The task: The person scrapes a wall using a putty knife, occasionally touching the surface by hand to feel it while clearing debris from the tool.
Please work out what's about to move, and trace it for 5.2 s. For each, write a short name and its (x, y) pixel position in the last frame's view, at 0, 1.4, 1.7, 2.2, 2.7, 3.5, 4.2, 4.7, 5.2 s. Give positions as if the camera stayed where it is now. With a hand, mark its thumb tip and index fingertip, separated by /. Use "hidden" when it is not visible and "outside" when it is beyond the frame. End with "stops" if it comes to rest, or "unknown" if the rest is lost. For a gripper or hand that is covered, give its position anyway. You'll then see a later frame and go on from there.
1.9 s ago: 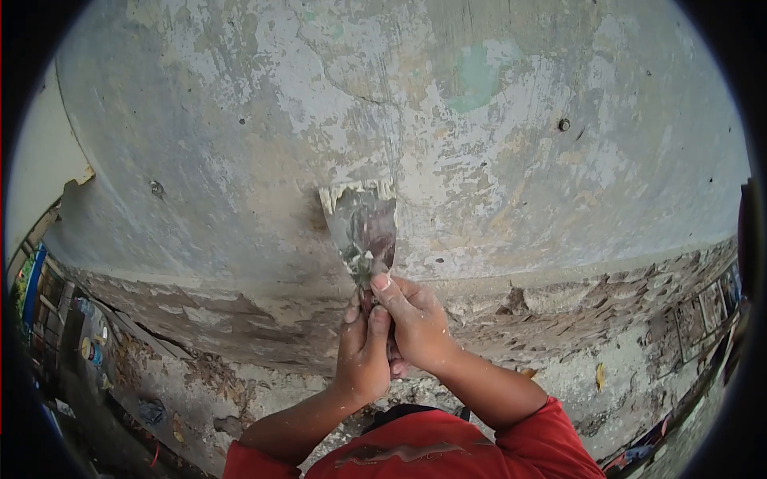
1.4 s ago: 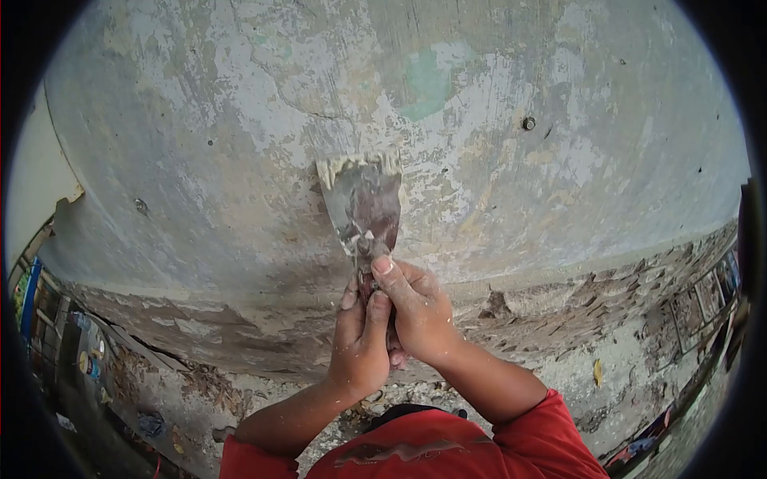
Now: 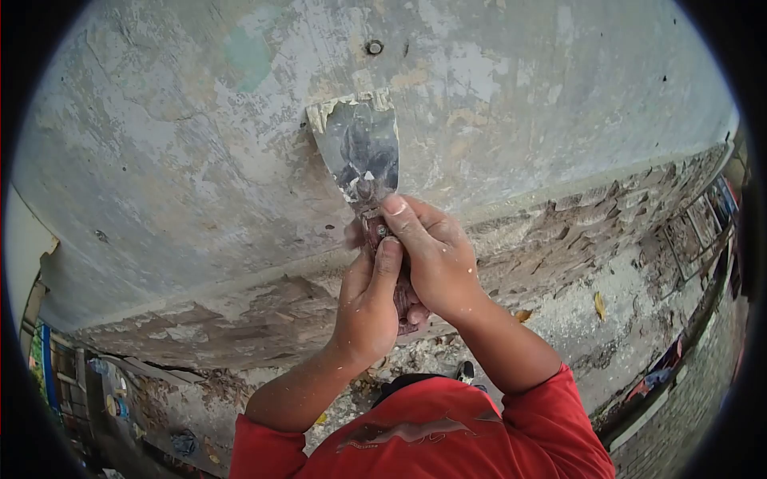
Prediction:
metal putty knife with dark handle: (372, 206) (473, 142) (523, 128) (618, 81) (634, 133) (659, 90) (685, 115) (706, 88) hidden
left hand: (385, 248)/(415, 242) (403, 140)/(378, 8) (413, 123)/(386, 21) (514, 95)/(482, 10) (559, 58)/outside (619, 68)/(613, 6) (650, 112)/(647, 69) (642, 159)/(637, 111) (686, 135)/(685, 93)
right hand: (392, 208)/(372, 238) (483, 205)/(486, 147) (512, 184)/(533, 131) (615, 127)/(625, 85) (630, 166)/(640, 135) (661, 128)/(663, 97) (683, 138)/(686, 116) (706, 108)/(706, 88) unknown

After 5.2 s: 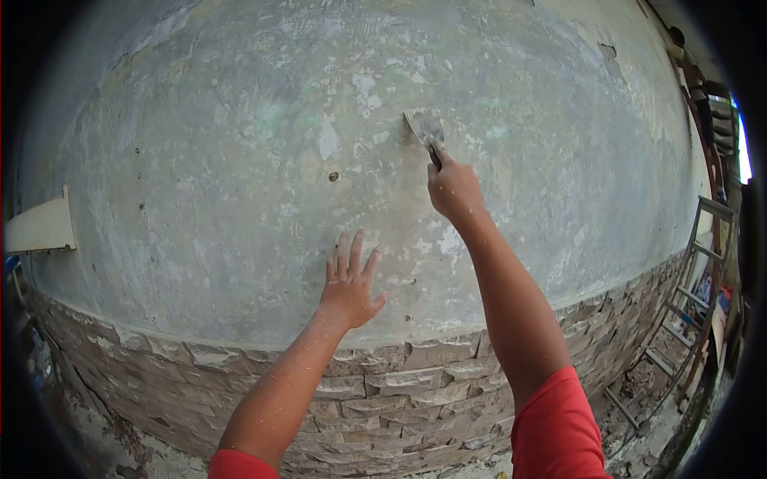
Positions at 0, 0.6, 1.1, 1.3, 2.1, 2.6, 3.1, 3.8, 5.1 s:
metal putty knife with dark handle: (431, 143) (512, 222) (515, 122) (516, 148) (473, 248) (363, 211) (269, 230) (214, 225) (121, 249)
left hand: (383, 296)/(373, 249) (427, 235)/(424, 196) (419, 243)/(417, 206) (421, 244)/(416, 206) (406, 264)/(408, 235) (245, 274)/(232, 242) (224, 289)/(227, 254) (145, 251)/(131, 222) (112, 268)/(101, 244)
right hand: (435, 165)/(436, 146) (512, 242)/(514, 218) (517, 138)/(515, 120) (519, 169)/(518, 150) (476, 276)/(475, 246) (367, 246)/(367, 212) (272, 261)/(270, 228) (221, 252)/(210, 223) (122, 270)/(120, 249)

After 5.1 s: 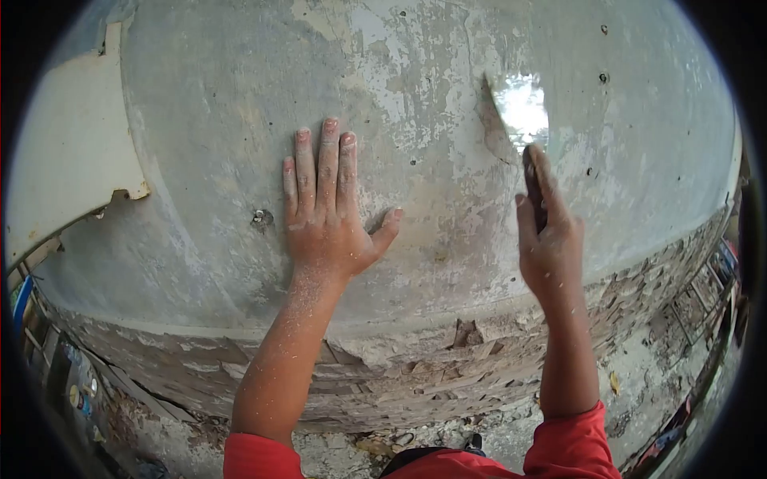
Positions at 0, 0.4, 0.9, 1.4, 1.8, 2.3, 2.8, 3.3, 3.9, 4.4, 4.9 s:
metal putty knife with dark handle: (530, 146) (486, 285) (446, 314) (452, 306) (514, 234) (575, 221) (626, 236) (622, 260) (655, 164) (678, 195) (685, 225)
left hand: (388, 203)/(344, 134) (381, 210)/(336, 139) (369, 204)/(334, 137) (361, 212)/(330, 151) (368, 222)/(331, 163) unknown
right hand: (522, 201)/(536, 146) (478, 324)/(494, 284) (442, 347)/(451, 306) (447, 338)/(458, 295) (503, 279)/(524, 231) (566, 262)/(582, 219) (620, 261)/(632, 231) (618, 287)/(627, 257) (652, 197)/(658, 166) (676, 216)/(681, 194) (684, 240)/(687, 222)

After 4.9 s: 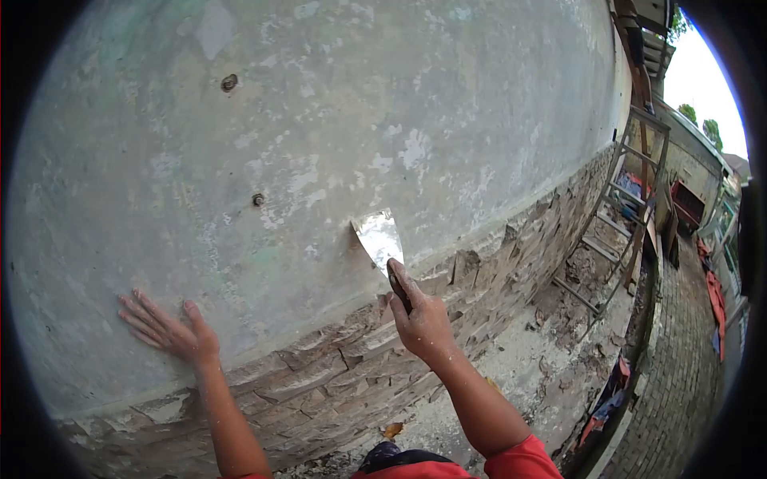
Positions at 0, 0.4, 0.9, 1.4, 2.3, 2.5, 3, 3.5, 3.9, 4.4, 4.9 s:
metal putty knife with dark handle: (389, 262) (446, 174) (507, 119) (542, 128) (563, 144) (565, 138) (569, 159) (587, 121) (589, 135) (600, 105) (602, 99)
left hand: (188, 299)/(133, 291) (296, 287)/(235, 277) (379, 237)/(330, 213) (480, 195)/(459, 161) (522, 182)/(512, 160) (533, 173)/(527, 148) (544, 154)/(545, 130) (570, 135)/(573, 117) (571, 137)/(574, 119) (579, 131)/(583, 115) (589, 102)/(594, 88)
right hand: (389, 294)/(395, 254) (446, 208)/(454, 166) (506, 145)/(512, 118) (545, 146)/(545, 127) (565, 160)/(565, 143) (567, 153)/(567, 138) (570, 171)/(571, 155) (588, 131)/(587, 119) (591, 144)/(590, 136) (601, 113)/(600, 106) (603, 107)/(602, 99)

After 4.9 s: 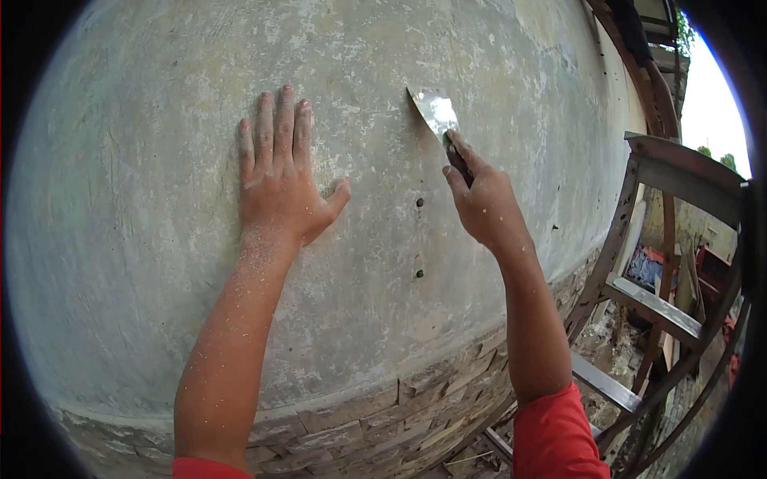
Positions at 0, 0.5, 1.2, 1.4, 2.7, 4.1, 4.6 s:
metal putty knife with dark handle: (447, 134) (463, 91) (477, 65) (475, 24) (491, 67) outside outside
right hand: (452, 170)/(455, 136) (473, 123)/(468, 99) (491, 86)/(484, 71) (486, 45)/(482, 29) (507, 95)/(497, 79) outside outside/(318, 4)

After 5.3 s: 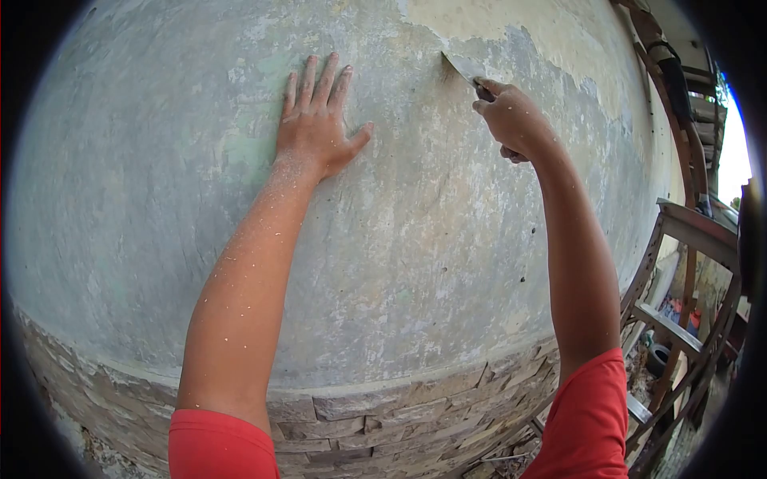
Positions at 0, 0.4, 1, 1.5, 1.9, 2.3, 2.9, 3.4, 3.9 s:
metal putty knife with dark handle: (473, 80) (462, 58) (450, 56) (436, 49) (423, 48) (427, 40) (402, 27) (385, 9) outside
right hand: (487, 103)/(477, 83) (472, 83)/(467, 69) (447, 71)/(450, 67) (462, 78)/(442, 66) (438, 71)/(436, 83) (438, 68)/(427, 73) (407, 46)/(408, 44) (389, 26)/(404, 39) (372, 10)/(383, 23)

